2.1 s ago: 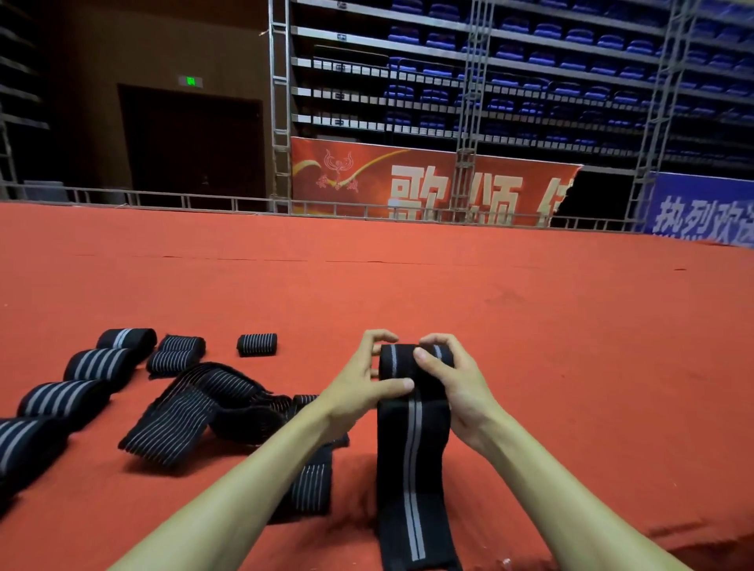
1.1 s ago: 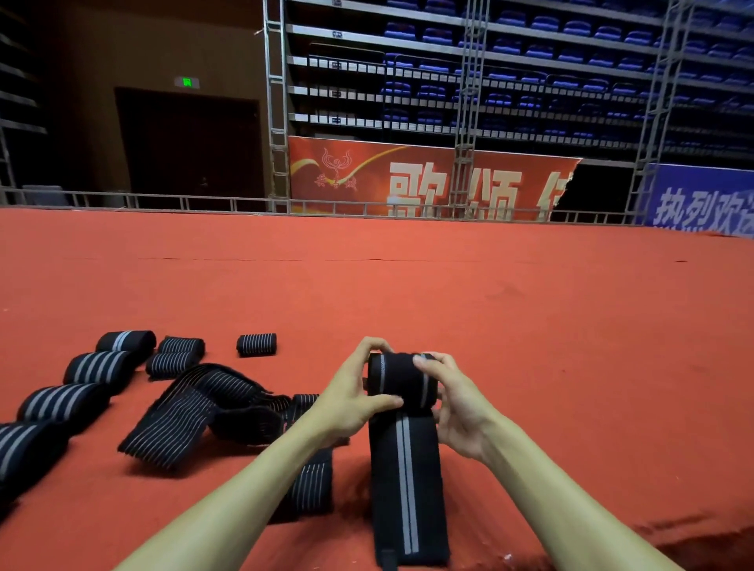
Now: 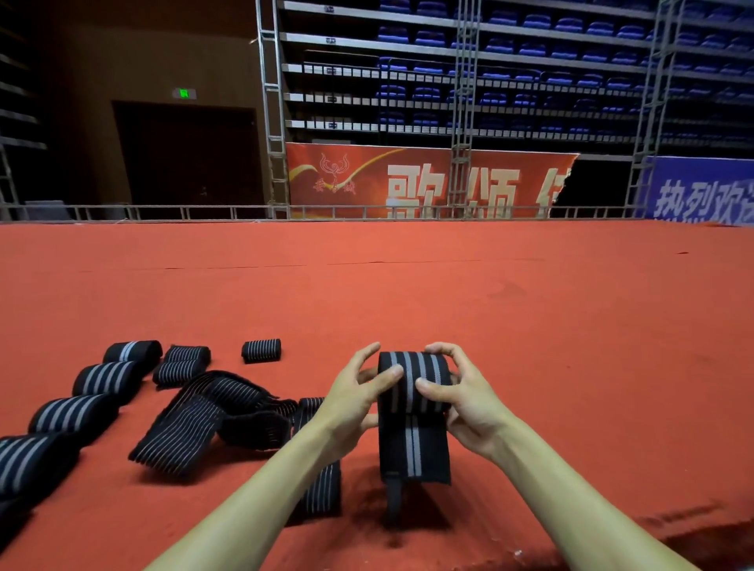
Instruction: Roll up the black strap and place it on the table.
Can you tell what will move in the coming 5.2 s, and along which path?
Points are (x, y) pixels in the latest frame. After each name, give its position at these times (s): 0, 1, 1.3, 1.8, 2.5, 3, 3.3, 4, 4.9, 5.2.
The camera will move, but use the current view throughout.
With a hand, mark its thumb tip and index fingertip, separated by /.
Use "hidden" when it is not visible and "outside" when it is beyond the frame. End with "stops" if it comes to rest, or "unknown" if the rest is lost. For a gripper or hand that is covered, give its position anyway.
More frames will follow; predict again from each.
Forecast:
black strap with wide grey stripes: (413, 400) (399, 391) (345, 364) (255, 312) (247, 351) (248, 350) (230, 356) stops
long black pinstriped strap: (206, 424) (206, 424) (206, 424) (206, 424) (206, 424) (206, 424) (206, 424) (213, 397) (232, 312) (254, 304)
left hand: (404, 366)/(389, 343) (391, 385)/(382, 363) (339, 372)/(338, 342) (257, 325)/(258, 302) (252, 368)/(249, 347) (248, 356)/(246, 338) (252, 366)/(253, 362) (234, 343)/(237, 343) (244, 242)/(251, 219) (263, 292)/(271, 227)
right hand: (411, 387)/(419, 354) (399, 394)/(403, 367) (349, 377)/(357, 347) (263, 329)/(273, 304) (255, 372)/(266, 345) (254, 367)/(264, 343) (264, 366)/(269, 356) (249, 356)/(251, 341) (255, 245)/(250, 216) (276, 199)/(276, 164)

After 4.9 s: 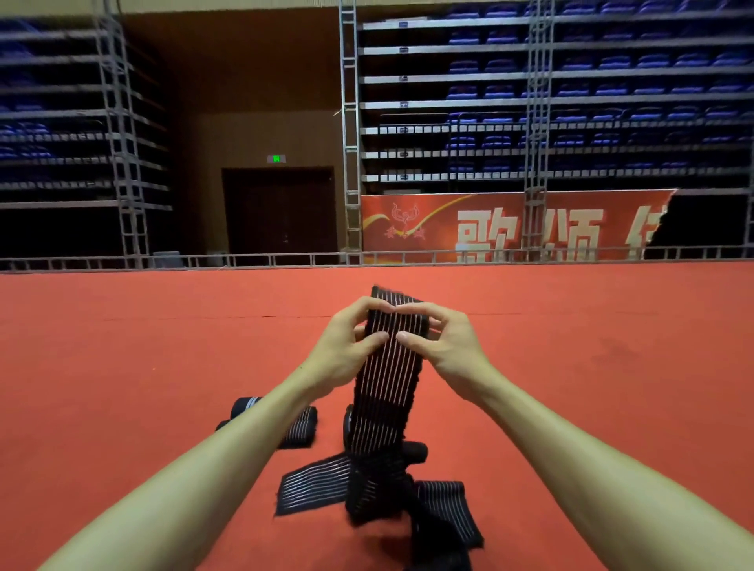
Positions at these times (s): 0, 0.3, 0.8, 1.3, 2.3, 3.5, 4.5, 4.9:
long black pinstriped strap: (383, 406) (405, 400) (412, 407) (403, 401) (378, 410) (399, 495) (396, 495) (372, 527)
short black pinstriped strap: (445, 506) (445, 506) (445, 506) (445, 506) (445, 506) (464, 497) (459, 447) (464, 441)
left hand: (386, 332)/(395, 312) (403, 381)/(415, 321) (402, 412)/(424, 364) (375, 414)/(389, 401) (334, 441)/(364, 392) (385, 398)/(400, 396) (369, 430)/(390, 420) unknown
right hand: (397, 336)/(394, 309) (419, 294)/(420, 262) (443, 319)/(452, 285) (460, 319)/(473, 285) (452, 324)/(468, 294) (404, 412)/(406, 394) (434, 398)/(422, 390) (448, 388)/(440, 375)

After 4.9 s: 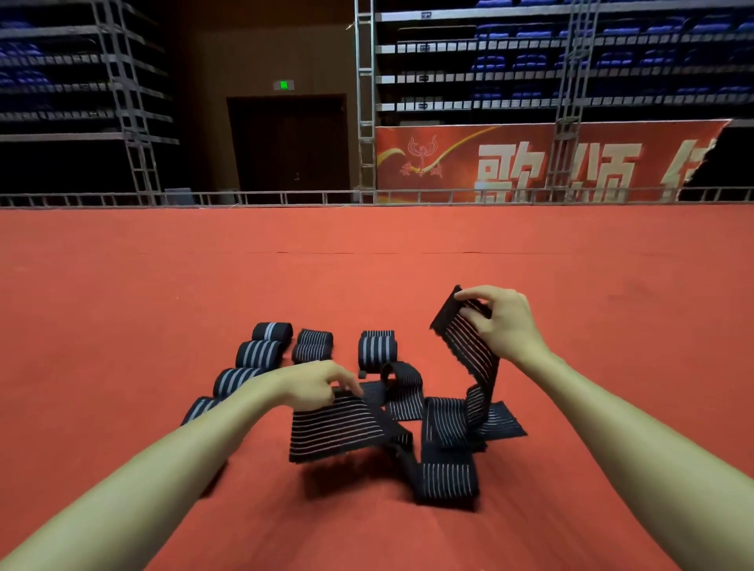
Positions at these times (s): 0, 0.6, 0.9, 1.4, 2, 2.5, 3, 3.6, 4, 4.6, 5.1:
long black pinstriped strap: (383, 430) (351, 465) (395, 460) stops
short black pinstriped strap: (477, 359) (462, 377) (466, 374) (481, 385) (487, 384) (469, 341) (492, 280) (498, 286) (500, 302) (496, 308) (507, 304)
short black pinstriped strap: (398, 391) (398, 391) (398, 391) (398, 391) (391, 376) (385, 362) (465, 274) (518, 270) (519, 287) (518, 292) (530, 292)
right hand: (464, 311)/(456, 299) (447, 326)/(439, 315) (454, 327)/(445, 315) (475, 343)/(467, 333) (484, 342)/(478, 331) (467, 282)/(463, 265) (468, 169)/(470, 151) (499, 153)/(504, 150) (502, 167)/(507, 158) (500, 174)/(522, 172) (492, 209)/(503, 175)

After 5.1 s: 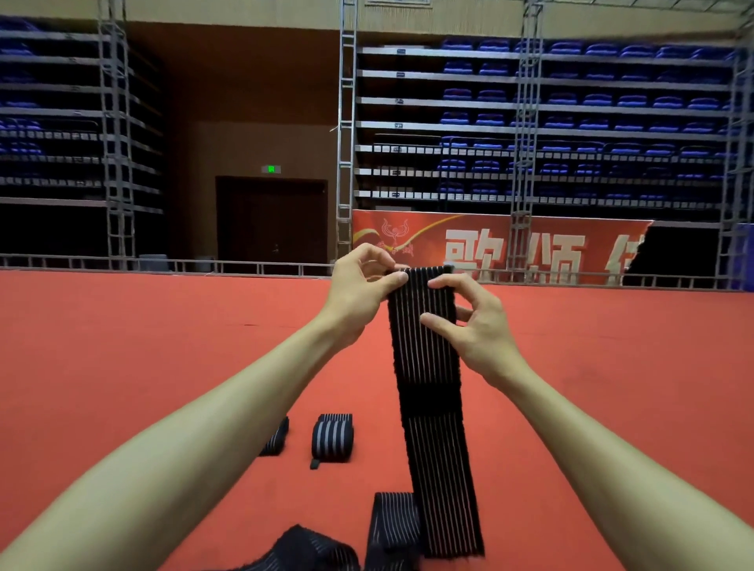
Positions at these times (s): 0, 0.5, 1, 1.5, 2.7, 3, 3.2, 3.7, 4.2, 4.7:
short black pinstriped strap: (432, 403) (461, 409) (477, 451) (493, 562) outside outside outside outside outside outside
short black pinstriped strap: (430, 403) (459, 408) (474, 449) (492, 561) outside outside outside outside outside outside
left hand: (402, 278)/(394, 268) (451, 430)/(447, 355) (469, 569)/(460, 485) outside (477, 517)/(475, 500) (479, 526)/(482, 527) (487, 533)/(487, 533) (484, 534)/(488, 526) (491, 538)/(494, 534) (482, 535)/(484, 518)
right hand: (422, 315)/(429, 289) (469, 315)/(480, 284) (487, 357)/(498, 324) (496, 471)/(497, 434) (497, 559)/(503, 520) (505, 536)/(515, 510) (511, 533)/(512, 523) (505, 540)/(507, 530) (504, 546)/(507, 543) (503, 543)/(509, 524)

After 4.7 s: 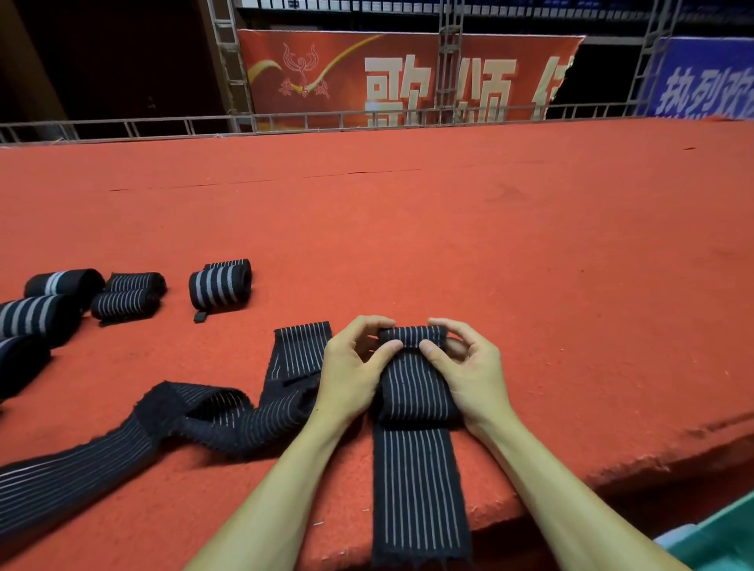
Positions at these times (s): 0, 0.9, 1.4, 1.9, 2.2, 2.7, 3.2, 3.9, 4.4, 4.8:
short black pinstriped strap: (416, 418) (416, 412) (414, 409) (414, 402) (413, 404) (418, 398) (411, 361) (406, 345) (386, 340) (372, 342)
short black pinstriped strap: (416, 418) (416, 412) (414, 409) (414, 402) (413, 404) (418, 398) (411, 361) (406, 345) (386, 340) (372, 342)
left hand: (398, 341)/(398, 323) (406, 352)/(410, 338) (400, 348)/(403, 326) (393, 341)/(395, 330) (396, 342)/(395, 331) (395, 336)/(394, 326) (387, 292)/(372, 276) (380, 257)/(378, 237) (364, 238)/(362, 234) (348, 271)/(353, 251)
right hand: (420, 344)/(427, 324) (423, 343)/(427, 333) (426, 340)/(432, 319) (424, 341)/(438, 313) (422, 343)/(430, 323) (427, 331)/(432, 309) (407, 270)/(413, 248) (399, 252)/(409, 225) (379, 253)/(388, 225) (371, 279)/(376, 247)

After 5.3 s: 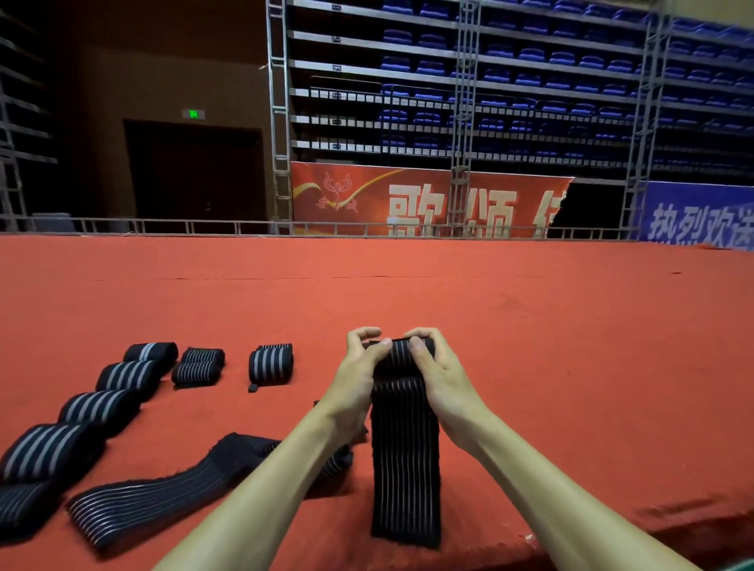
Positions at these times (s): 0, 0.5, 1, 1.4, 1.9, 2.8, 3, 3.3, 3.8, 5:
long black pinstriped strap: (230, 459) (230, 459) (230, 459) (230, 459) (230, 459) (230, 459) (230, 459) (230, 459) (230, 459) (301, 469)
short black pinstriped strap: (404, 400) (405, 395) (401, 392) (411, 392) (408, 394) (394, 383) (381, 381) (337, 376) (259, 380) (262, 382)
short black pinstriped strap: (404, 400) (405, 395) (401, 392) (411, 392) (408, 394) (394, 383) (381, 381) (337, 376) (259, 380) (262, 382)
left hand: (387, 341)/(385, 332) (395, 362)/(396, 337) (389, 339)/(396, 351) (404, 372)/(399, 341) (406, 385)/(407, 357) (380, 366)/(381, 366) (373, 384)/(369, 364) (327, 377)/(327, 364) (253, 385)/(254, 374) (338, 416)/(335, 406)
right hand: (407, 337)/(399, 339) (408, 339)/(405, 336) (402, 362)/(406, 343) (411, 353)/(414, 344) (407, 349)/(410, 351) (395, 397)/(403, 367) (391, 377)/(397, 365) (346, 382)/(353, 362) (268, 388)/(274, 371) (336, 408)/(339, 401)

